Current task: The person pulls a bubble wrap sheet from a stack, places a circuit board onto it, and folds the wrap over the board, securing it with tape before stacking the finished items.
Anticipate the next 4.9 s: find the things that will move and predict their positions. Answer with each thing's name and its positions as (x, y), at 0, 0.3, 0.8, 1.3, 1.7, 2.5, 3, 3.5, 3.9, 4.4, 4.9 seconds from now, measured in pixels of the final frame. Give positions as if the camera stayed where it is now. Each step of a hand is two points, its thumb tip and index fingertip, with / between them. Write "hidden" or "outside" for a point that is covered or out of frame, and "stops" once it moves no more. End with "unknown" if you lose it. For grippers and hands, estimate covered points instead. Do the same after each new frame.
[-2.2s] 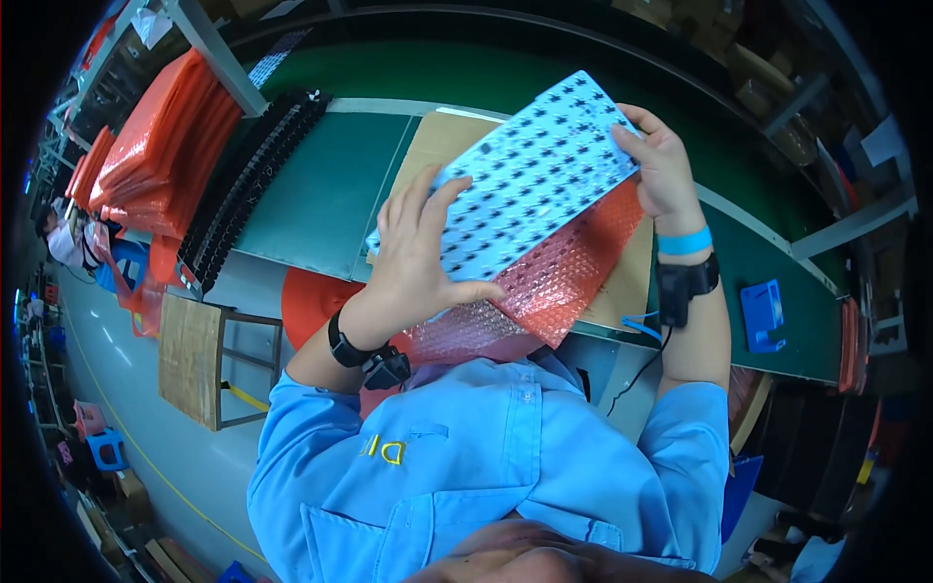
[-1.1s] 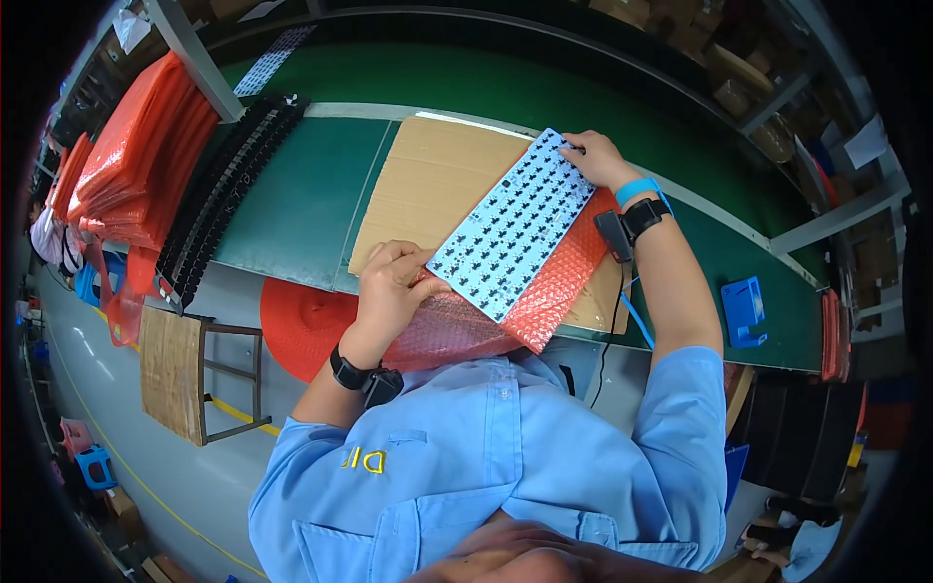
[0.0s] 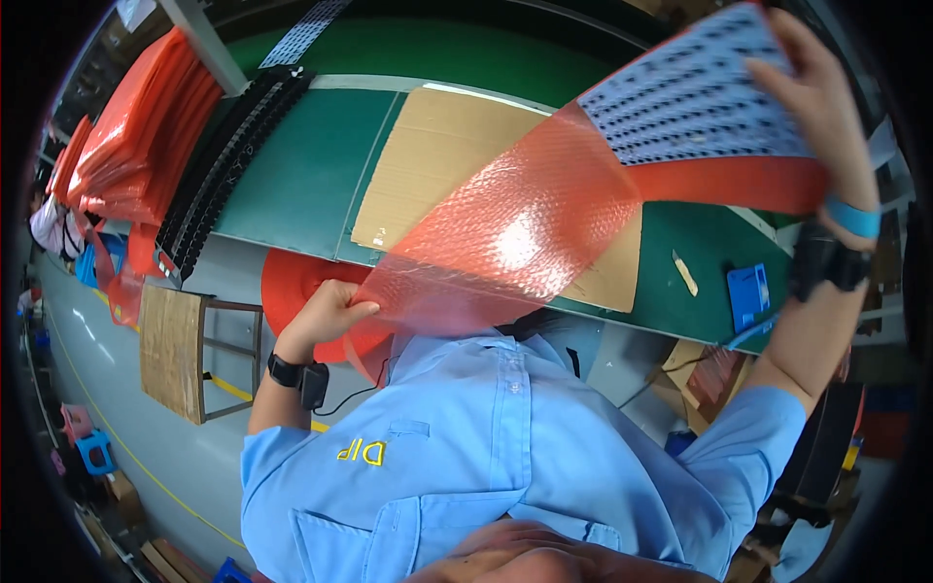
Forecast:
white keyboard circuit board: (692, 99) (539, 201) (530, 190) hidden hidden hidden hidden hidden hidden hidden hidden
white keyboard circuit board: (303, 34) (303, 34) (303, 34) (343, 25) (374, 19) (575, 151) (518, 195) (522, 185) (524, 204) (527, 203) (565, 271)
red bubble wrap with layered boards: (576, 197) (529, 227) (526, 217) (529, 222) (529, 213) (545, 268) (576, 239) (579, 244) (559, 268) (561, 267) (575, 264)
left hand: (374, 312)/(378, 304) (378, 336)/(395, 332) (364, 317)/(374, 315) (342, 62)/(316, 45) (367, 52)/(325, 44) (472, 275)/(438, 195) (451, 277)/(435, 227) (450, 277)/(437, 225) (443, 270)/(430, 230) (445, 277)/(432, 225) (415, 297)/(402, 268)
right hand: (750, 71)/(743, 24) (469, 263)/(474, 222) (452, 284)/(436, 223) (505, 272)/(514, 201) (496, 275)/(508, 206) (685, 117)/(678, 97) (511, 292)/(478, 265) (478, 311)/(459, 258) (578, 138)/(585, 129) (571, 138)/(583, 131) (729, 275)/(747, 219)

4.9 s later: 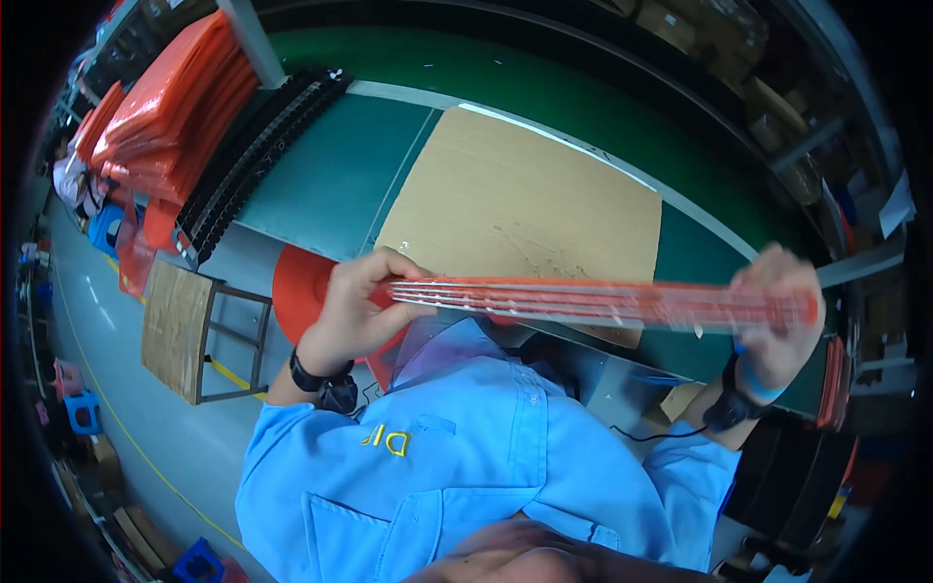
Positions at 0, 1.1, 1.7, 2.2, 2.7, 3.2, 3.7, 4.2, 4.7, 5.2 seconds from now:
white keyboard circuit board: (590, 309) (581, 290) (712, 155) hidden hidden hidden hidden hidden hidden hidden
red bubble wrap with layered boards: (590, 299) (581, 280) (587, 226) (544, 248) (536, 252) (524, 262) (542, 258) (557, 237) (563, 229) (565, 230)
left hand: (433, 312)/(423, 283) (407, 249)/(410, 232) (363, 316)/(370, 317) (381, 352)/(389, 348) (361, 345)/(365, 341) (303, 354)/(313, 351) (259, 338)/(263, 335) (392, 241)/(387, 219) (460, 230)/(454, 224) (465, 216)/(468, 227)
right hand: (733, 323)/(755, 271) (692, 329)/(708, 292) (770, 165)/(781, 137) (489, 276)/(510, 229) (477, 268)/(478, 220) (490, 245)/(492, 204) (487, 251)/(485, 213) (487, 252)/(484, 204) (492, 261)/(482, 209) (485, 255)/(475, 201)

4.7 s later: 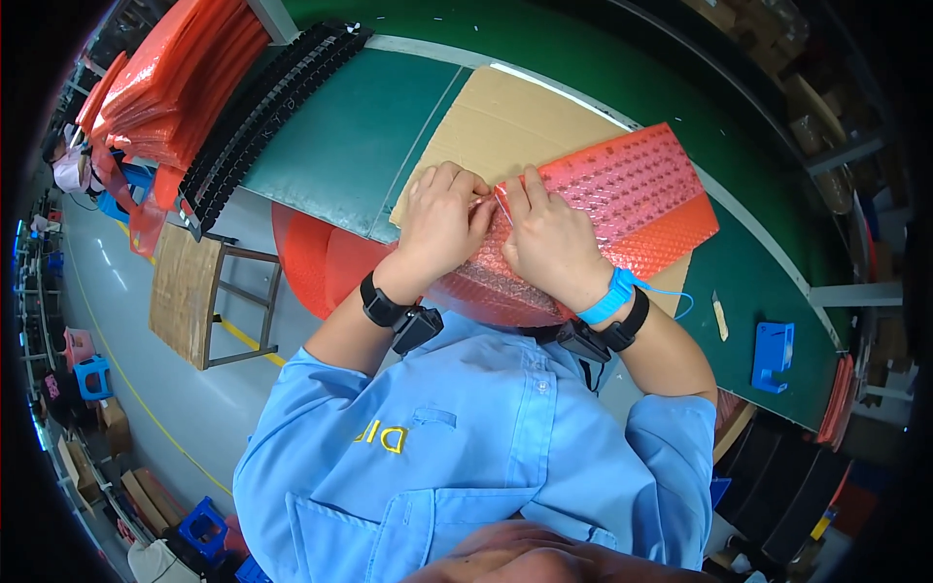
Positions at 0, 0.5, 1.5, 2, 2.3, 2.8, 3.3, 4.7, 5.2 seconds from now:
red bubble wrap with layered boards: (601, 211) (602, 213) (584, 238) (591, 240) (594, 238) (615, 242) (609, 239) stops
left hand: (487, 202)/(480, 194) (493, 186)/(495, 198) (477, 302)/(449, 273) (478, 309)/(449, 279) (468, 304)/(455, 278) (467, 313)/(437, 277) (467, 310)/(440, 277) (456, 301)/(445, 279) (454, 301)/(445, 280)
right hand: (519, 238)/(512, 180) (512, 232)/(506, 172) (607, 249)/(625, 234) (609, 256)/(630, 249) (605, 257)/(626, 251) (717, 231)/(718, 218) (705, 223)/(705, 214) stops

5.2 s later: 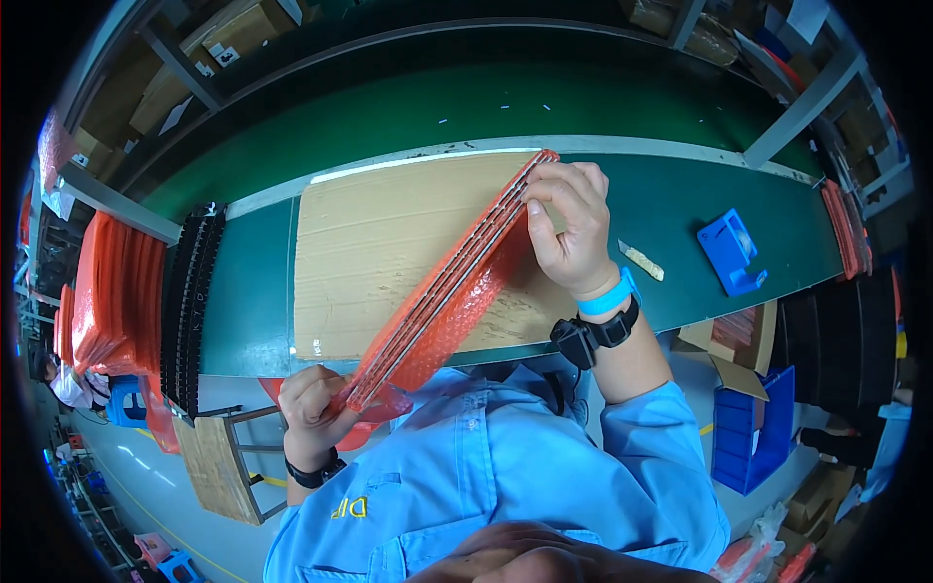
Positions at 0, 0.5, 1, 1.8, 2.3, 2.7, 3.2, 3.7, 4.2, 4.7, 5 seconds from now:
red bubble wrap with layered boards: (449, 287) (443, 283) (454, 228) (457, 232) (463, 225) (470, 215) (456, 210) (444, 213) (469, 215) (460, 222) (459, 220)
left hand: (365, 396)/(345, 385) (374, 395)/(340, 386) (381, 286)/(363, 296) (371, 275)/(365, 257) (373, 280)/(363, 260) (379, 291)/(366, 269) (346, 285)/(342, 273) (338, 284)/(333, 273) (364, 287)/(355, 277) (377, 292)/(367, 280) (372, 292)/(364, 280)
right hand: (533, 205)/(529, 198) (521, 205)/(516, 190) (434, 318)/(421, 283) (434, 306)/(423, 280) (407, 288)/(396, 262) (412, 289)/(407, 268) (392, 299)/(384, 277) (382, 301)/(377, 284) (409, 310)/(397, 286) (422, 305)/(397, 277) (417, 305)/(394, 277)

